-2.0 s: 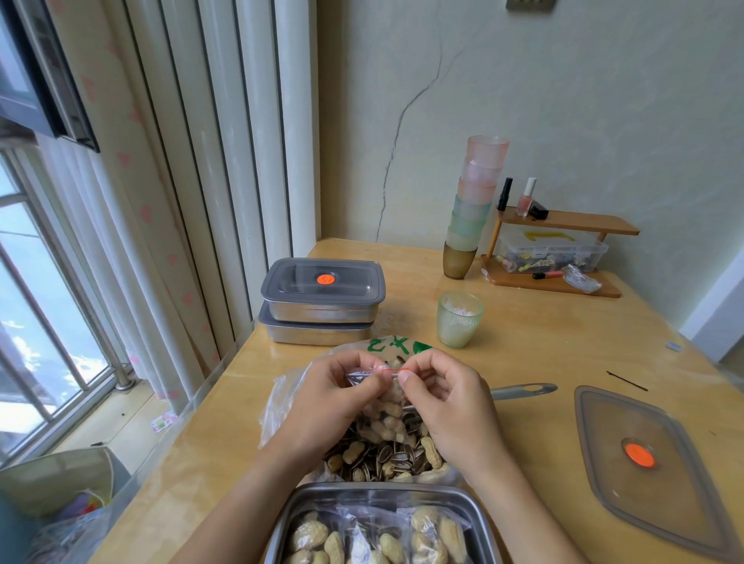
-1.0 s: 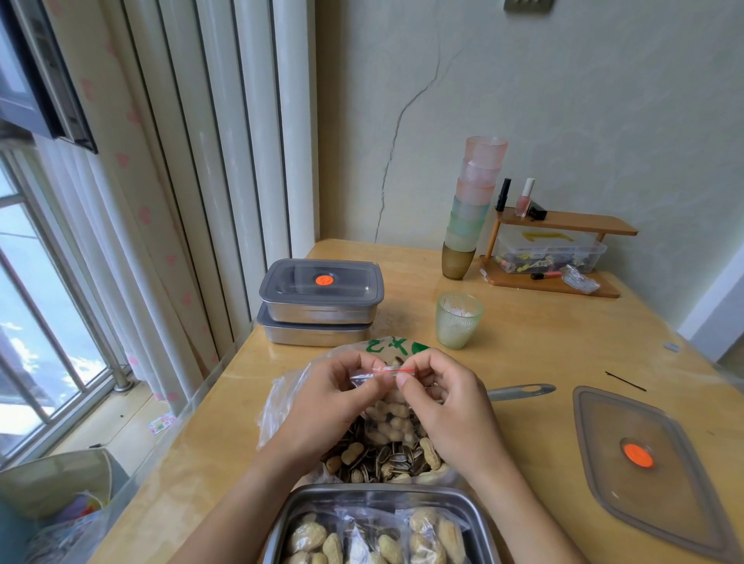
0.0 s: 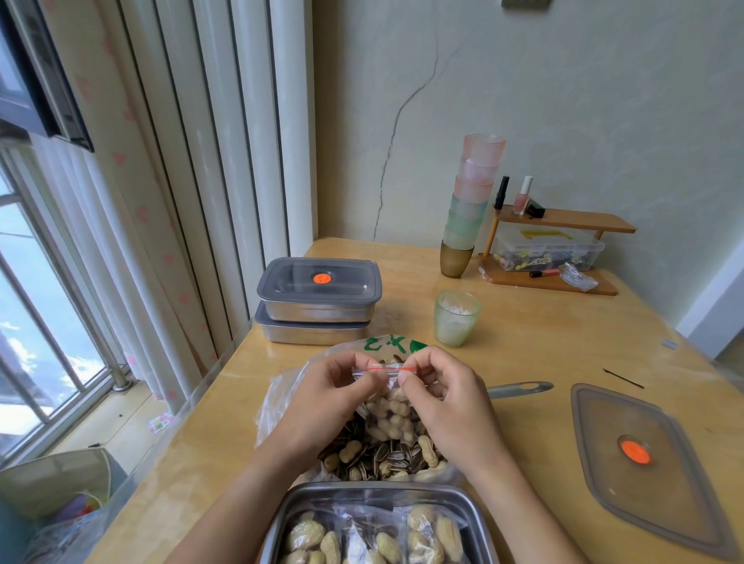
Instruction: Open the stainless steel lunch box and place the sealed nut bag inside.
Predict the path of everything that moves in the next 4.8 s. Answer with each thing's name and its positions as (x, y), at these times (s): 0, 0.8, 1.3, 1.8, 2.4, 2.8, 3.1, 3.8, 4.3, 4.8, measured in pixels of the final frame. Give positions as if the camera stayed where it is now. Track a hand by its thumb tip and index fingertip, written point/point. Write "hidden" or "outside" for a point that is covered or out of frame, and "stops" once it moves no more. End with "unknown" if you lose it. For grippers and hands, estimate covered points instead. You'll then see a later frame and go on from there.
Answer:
small clear zip bag of nuts: (391, 409) (391, 409) (394, 409) (392, 408) (397, 400) (389, 398) (383, 394) outside outside outside
left hand: (386, 373)/(384, 384) (381, 371)/(385, 377) (389, 375)/(390, 375) (388, 374)/(383, 377) (393, 384)/(374, 349) (383, 379)/(389, 355) (374, 374)/(382, 365) (343, 554)/outside (292, 517)/(323, 500) (306, 477)/(331, 489)
right hand: (402, 372)/(404, 383) (398, 375)/(401, 384) (402, 374)/(402, 384) (397, 376)/(401, 385) (415, 365)/(419, 363) (399, 377)/(394, 367) (385, 406)/(387, 368) outside/(340, 533) outside outside/(325, 547)

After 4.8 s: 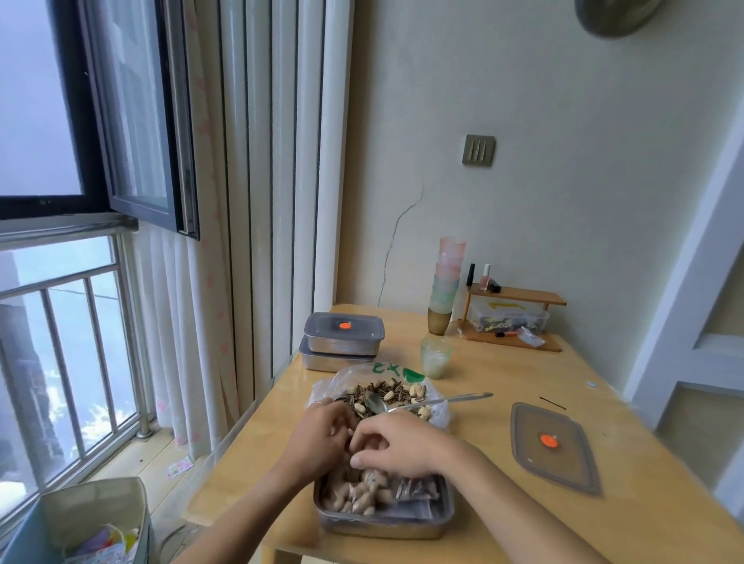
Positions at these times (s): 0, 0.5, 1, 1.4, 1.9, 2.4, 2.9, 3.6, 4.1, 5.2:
small clear zip bag with red strip: hidden hidden hidden hidden (431, 343) (434, 337) (439, 333) (401, 357) (381, 379) (384, 391)
left hand: (340, 428)/(356, 430) (334, 391)/(339, 391) (334, 392)/(338, 397) (334, 393)/(337, 396) (335, 391)/(338, 396) (334, 392)/(338, 396) (334, 392)/(337, 396) (333, 376)/(337, 383) (377, 381)/(378, 382) (389, 387)/(381, 389)
right hand: (351, 459)/(354, 451) (459, 351)/(458, 363) (427, 352)/(442, 358) (425, 351)/(442, 354) (435, 336)/(439, 339) (444, 327)/(438, 331) (451, 323)/(446, 323) (409, 344)/(408, 351) (396, 360)/(390, 368) (386, 371)/(384, 377)

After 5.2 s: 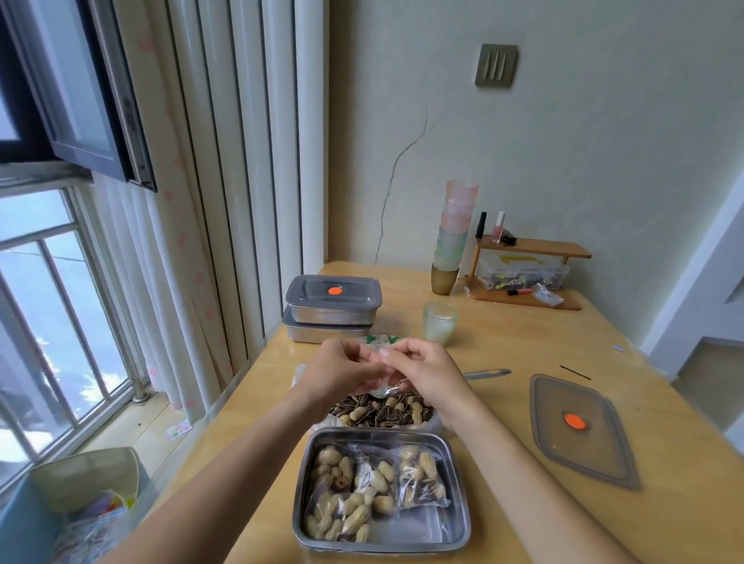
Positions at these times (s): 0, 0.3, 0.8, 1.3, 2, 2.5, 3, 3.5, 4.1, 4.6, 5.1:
small clear zip bag with red strip: (381, 374) (380, 380) (383, 371) (375, 368) (322, 365) (323, 343) (339, 331) (353, 337) (351, 365) (371, 363) (368, 367)
long metal spoon: (474, 376) (474, 376) (474, 376) (474, 376) (431, 382) (424, 362) (418, 355) (434, 358) (438, 356) (446, 336) (421, 319)
left hand: (387, 370)/(377, 372) (373, 363)/(372, 363) (408, 386)/(403, 348) (402, 386)/(377, 352) (343, 371)/(326, 354) (340, 345)/(323, 369) (358, 330)/(359, 329) (373, 337)/(375, 336) (369, 381)/(354, 348) (392, 384)/(365, 359) (389, 368)/(365, 364)
right hand: (383, 351)/(381, 358) (392, 370)/(386, 375) (396, 364)/(386, 378) (400, 350)/(388, 365) (501, 357)/(512, 363) (455, 334)/(446, 345) (431, 314)/(428, 330) (462, 330)/(450, 340) (477, 337)/(462, 342) (485, 308)/(470, 315) (444, 286)/(432, 301)

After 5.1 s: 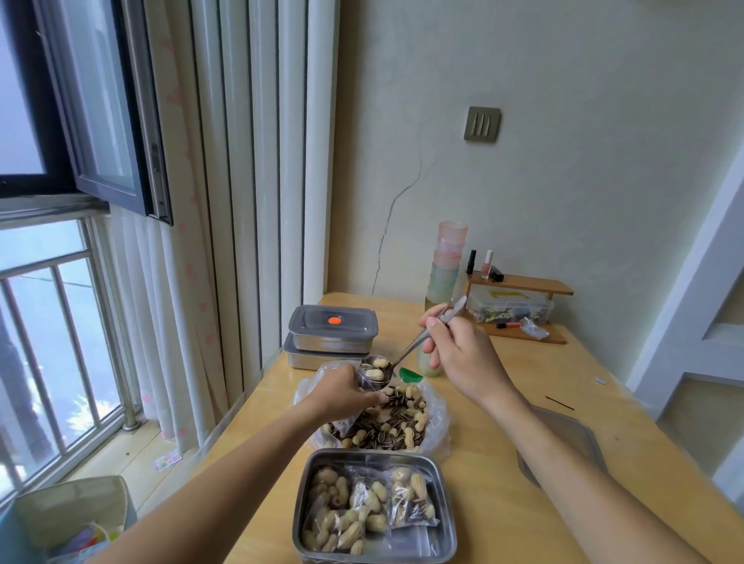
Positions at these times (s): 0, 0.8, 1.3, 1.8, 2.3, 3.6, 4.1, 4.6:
small clear zip bag with red strip: (364, 392) (359, 379) (356, 375) (361, 376) (363, 379) (373, 383) stops
long metal spoon: (413, 347) (395, 333) (428, 348) (428, 382) (426, 385) (447, 351) (409, 346) (398, 351)
left hand: (384, 393)/(362, 389) (383, 376)/(360, 376) (376, 373)/(362, 367) (380, 379)/(364, 370) (381, 383)/(363, 368) (391, 392)/(369, 376) (394, 386)/(369, 379) (393, 380)/(368, 376)
right hand: (434, 318)/(423, 331) (414, 308)/(406, 315) (456, 302)/(450, 321) (458, 346)/(452, 361) (452, 356)/(446, 370) (487, 329)/(471, 336) (425, 329)/(417, 336) (416, 336)/(410, 341)

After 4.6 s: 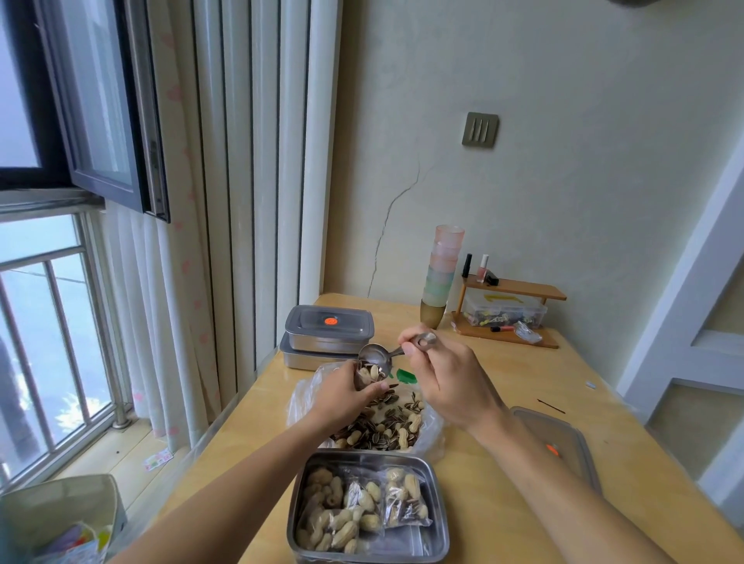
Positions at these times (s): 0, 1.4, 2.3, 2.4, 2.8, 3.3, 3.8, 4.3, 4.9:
small clear zip bag with red strip: (370, 384) (354, 384) (359, 389) (363, 392) (369, 395) stops
long metal spoon: (395, 352) (421, 409) (460, 411) stops
left hand: (389, 382)/(363, 377) (372, 390)/(354, 365) (377, 407)/(349, 358) (377, 408)/(350, 359) (379, 411)/(355, 362) (384, 404)/(372, 381) (374, 384)/(381, 384) (371, 381)/(377, 379) (367, 374)/(380, 374)
right hand: (413, 338)/(407, 343) (449, 394)/(444, 421) (376, 390)/(376, 395) (378, 377)/(380, 383) (384, 383)/(385, 389) (388, 376)/(390, 381) (388, 377)/(390, 369) (382, 378)/(385, 370) (384, 373)/(381, 377)

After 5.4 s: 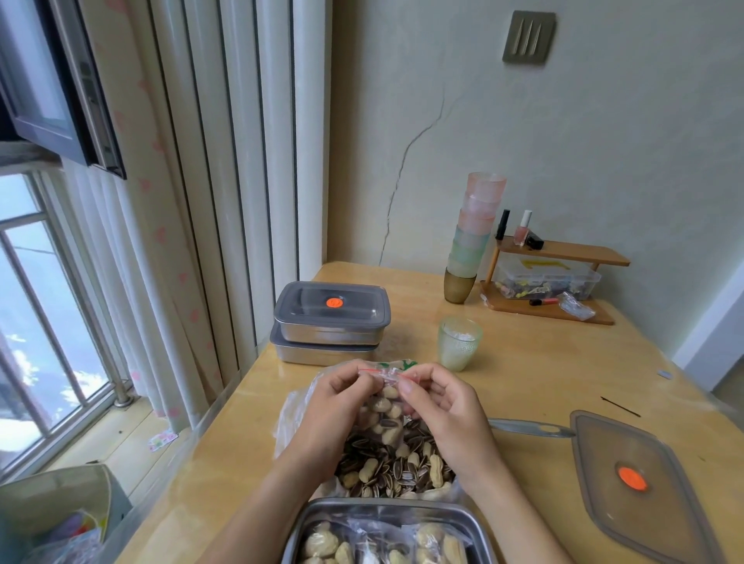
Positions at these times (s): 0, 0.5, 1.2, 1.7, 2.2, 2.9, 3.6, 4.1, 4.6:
small clear zip bag with red strip: (384, 407) (383, 403) (390, 405) (392, 410) (392, 412) (397, 411) (399, 415) (408, 414) (404, 407)
left hand: (381, 381)/(391, 387) (382, 369)/(389, 379) (384, 374)/(392, 390) (391, 382)/(397, 383) (392, 384)/(399, 386) (388, 383)/(390, 390) (392, 383)/(395, 385) (405, 405)/(396, 374) (395, 402)/(394, 381)
right hand: (401, 382)/(398, 386) (408, 381)/(401, 385) (412, 384)/(416, 394) (408, 388)/(408, 393) (400, 391)/(404, 397) (410, 389)/(410, 398) (403, 386)/(409, 395) (429, 382)/(412, 383) (388, 419)/(389, 382)

